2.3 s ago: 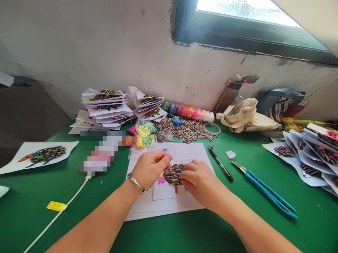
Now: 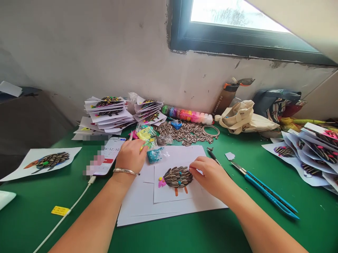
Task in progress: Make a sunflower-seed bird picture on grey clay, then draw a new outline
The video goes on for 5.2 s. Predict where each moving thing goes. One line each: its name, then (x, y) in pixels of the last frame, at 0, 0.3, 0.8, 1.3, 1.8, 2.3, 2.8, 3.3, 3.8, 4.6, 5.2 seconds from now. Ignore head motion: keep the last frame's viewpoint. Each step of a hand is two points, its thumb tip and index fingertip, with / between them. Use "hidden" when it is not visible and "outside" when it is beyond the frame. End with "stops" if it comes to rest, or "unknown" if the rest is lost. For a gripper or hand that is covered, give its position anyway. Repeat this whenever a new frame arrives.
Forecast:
bag of orange-brown clay: (130, 140) (130, 140) (130, 140) (130, 140) (130, 138) (183, 157) (183, 158) (178, 163) (190, 154) (165, 141) (159, 138)
small bag of yellow clay: (143, 146) (144, 145) (143, 142) (149, 149) (148, 146) stops
left hand: (145, 147)/(146, 144) (142, 149)/(143, 143) (146, 144)/(146, 141) (153, 150)/(151, 146) (135, 142)/(134, 146) (175, 149)/(172, 152) (186, 163)/(181, 163) (187, 168)/(183, 169) (140, 144)/(143, 141) (136, 151)/(139, 144) (132, 148)/(136, 150)
right hand: (193, 168)/(191, 175) (193, 168)/(191, 175) (193, 167)/(190, 173) (192, 167)/(190, 173) (193, 164)/(191, 171) (187, 165)/(183, 155) (185, 166)/(182, 165) (184, 169)/(182, 174) (193, 155)/(188, 158) (169, 142)/(166, 147) (156, 158)/(156, 157)

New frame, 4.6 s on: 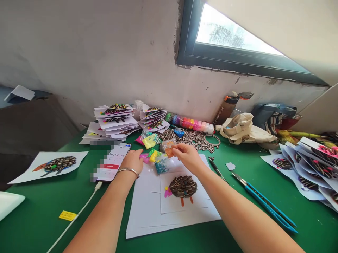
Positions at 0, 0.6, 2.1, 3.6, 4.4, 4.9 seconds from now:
bag of pink clay: (145, 158) (144, 161) (175, 167) (182, 168) (186, 175) (188, 185)
left hand: (141, 157)/(143, 151) (138, 155)/(141, 156) (180, 166)/(174, 171) (186, 173)/(181, 173) (185, 176)/(181, 178) (186, 182)/(184, 190)
right hand: (174, 150)/(171, 155) (161, 165)/(160, 164) (178, 164)/(180, 172) (190, 167)/(188, 174) (186, 172)/(184, 176) (187, 184)/(190, 188)

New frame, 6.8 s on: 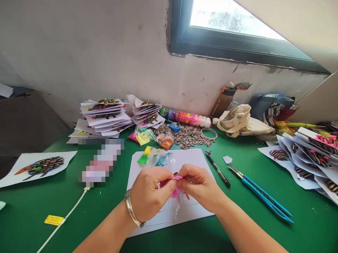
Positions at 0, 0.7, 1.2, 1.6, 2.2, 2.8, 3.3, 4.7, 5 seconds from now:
bag of pink clay: (176, 188) (179, 190) (175, 181) (172, 190) (172, 192) (171, 180) (168, 177) (164, 165) (164, 164)
left hand: (174, 179)/(174, 192) (176, 182)/(180, 191) (180, 173)/(179, 177) (184, 177)/(180, 187) (182, 174)/(174, 189) (181, 174)/(177, 184) (176, 171)/(172, 179) (168, 160)/(169, 161) (169, 161)/(167, 162)
right hand: (176, 181)/(180, 184) (182, 184)/(185, 186) (180, 176)/(181, 176) (181, 184)/(178, 189) (182, 186)/(182, 190) (180, 174)/(184, 179) (180, 181)/(185, 179) (191, 161)/(193, 170) (193, 159)/(190, 159)

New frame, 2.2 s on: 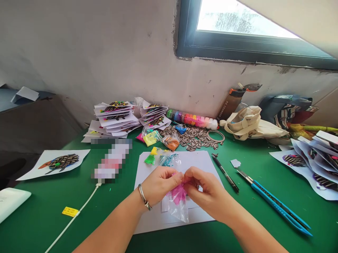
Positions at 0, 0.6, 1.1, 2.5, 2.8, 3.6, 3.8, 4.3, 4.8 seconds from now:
bag of pink clay: (178, 192) (178, 180) (175, 177) (171, 165) (171, 164) stops
left hand: (189, 174)/(181, 189) (187, 174)/(183, 184) (183, 171)/(178, 179) (175, 160)/(175, 162) stops
right hand: (188, 186)/(188, 190) (186, 174)/(191, 180) (186, 181)/(191, 179) (197, 163)/(199, 171) (200, 160)/(196, 160) (201, 169)/(200, 173) (198, 175)/(194, 173) (199, 181)/(192, 183) (199, 184)/(193, 189)

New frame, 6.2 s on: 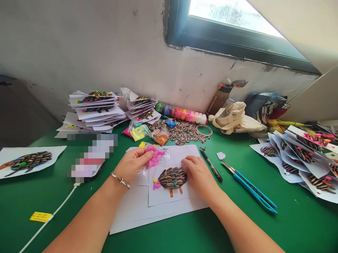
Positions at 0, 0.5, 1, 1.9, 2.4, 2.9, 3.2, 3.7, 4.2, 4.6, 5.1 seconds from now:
sunflower-seed bird picture with pink head: (173, 179) (177, 173) (182, 173) (185, 172) (184, 160) (141, 94) stops
bag of teal clay: hidden (156, 157) (156, 157) (156, 157) (156, 157) (156, 157) (156, 157) (156, 157) (154, 153) (148, 156) (148, 156)
bag of pink clay: (155, 155) (149, 153) (146, 151) (148, 155) (140, 157) (140, 155) (142, 153) (144, 152) (142, 148) (135, 145) (139, 147)
small blank white paper sheet: hidden hidden (148, 177) (148, 177) (148, 177) (148, 177) (148, 177) (148, 177) (148, 177) (168, 170) (172, 177)
left hand: (158, 153)/(158, 155) (154, 149)/(152, 154) (149, 146)/(148, 148) (152, 150)/(150, 155) (147, 149)/(147, 156) (145, 149)/(149, 158) (147, 149)/(150, 159) (149, 148)/(148, 154) (146, 143)/(145, 151) (139, 140)/(138, 145) (144, 143)/(139, 141)
right hand: (190, 167)/(181, 165) (192, 161)/(191, 163) (196, 160)/(195, 159) (199, 157)/(197, 158) (196, 149)/(194, 150) (155, 84)/(155, 86) (157, 97)/(158, 96) (177, 152)/(173, 156) (165, 153)/(157, 150) (168, 164)/(163, 151) (178, 198)/(167, 196)

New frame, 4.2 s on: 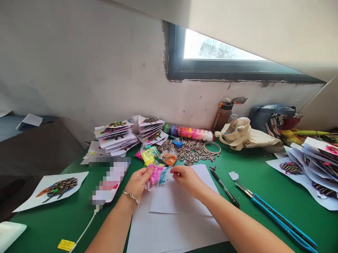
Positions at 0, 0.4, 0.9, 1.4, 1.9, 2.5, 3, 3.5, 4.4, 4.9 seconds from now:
bag of pink clay: (155, 174) (149, 171) (152, 172) (148, 172) (148, 181) stops
small blank white paper sheet: (181, 196) (180, 195) (185, 203) (198, 217) (197, 237) (197, 229) (205, 247) (208, 230) (188, 232) (187, 220)
left hand: (158, 167)/(157, 174) (151, 164)/(151, 168) (156, 167)/(152, 164) (150, 171)/(146, 160) (156, 236)/(173, 225) (163, 252)/(174, 229) outside/(183, 252) (185, 225)/(176, 190) (164, 234)/(166, 210) (179, 245)/(192, 230)
right hand: (176, 175)/(168, 172) (180, 188)/(174, 173) (193, 227)/(182, 225) (225, 242)/(212, 232) (231, 251)/(222, 252) (229, 245)/(208, 237) (229, 245)/(220, 242) (233, 234)/(224, 237) (213, 219)/(215, 232) (208, 209)/(213, 224)

